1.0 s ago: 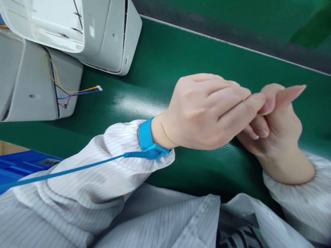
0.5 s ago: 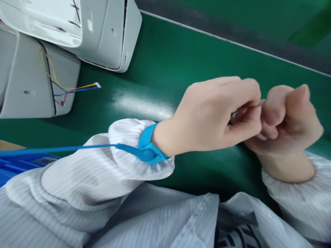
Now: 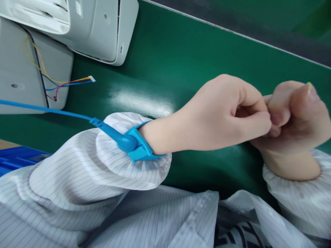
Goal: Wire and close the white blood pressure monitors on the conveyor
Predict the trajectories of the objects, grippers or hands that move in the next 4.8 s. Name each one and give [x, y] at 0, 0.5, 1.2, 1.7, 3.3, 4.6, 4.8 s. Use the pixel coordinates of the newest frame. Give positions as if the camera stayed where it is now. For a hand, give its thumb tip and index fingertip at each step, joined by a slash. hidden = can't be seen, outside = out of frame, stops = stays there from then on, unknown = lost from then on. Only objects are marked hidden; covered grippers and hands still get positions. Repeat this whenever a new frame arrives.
white monitor cover with green circuit board: hidden hidden hidden hidden outside [288, 104] [284, 110]
left hand: [259, 117]/[251, 139] [256, 115]/[254, 139] [257, 113]/[264, 134] [267, 123]/[260, 142] outside unknown
right hand: [302, 86]/[280, 127] [290, 86]/[275, 124] [293, 86]/[271, 125] [309, 74]/[272, 121] outside unknown

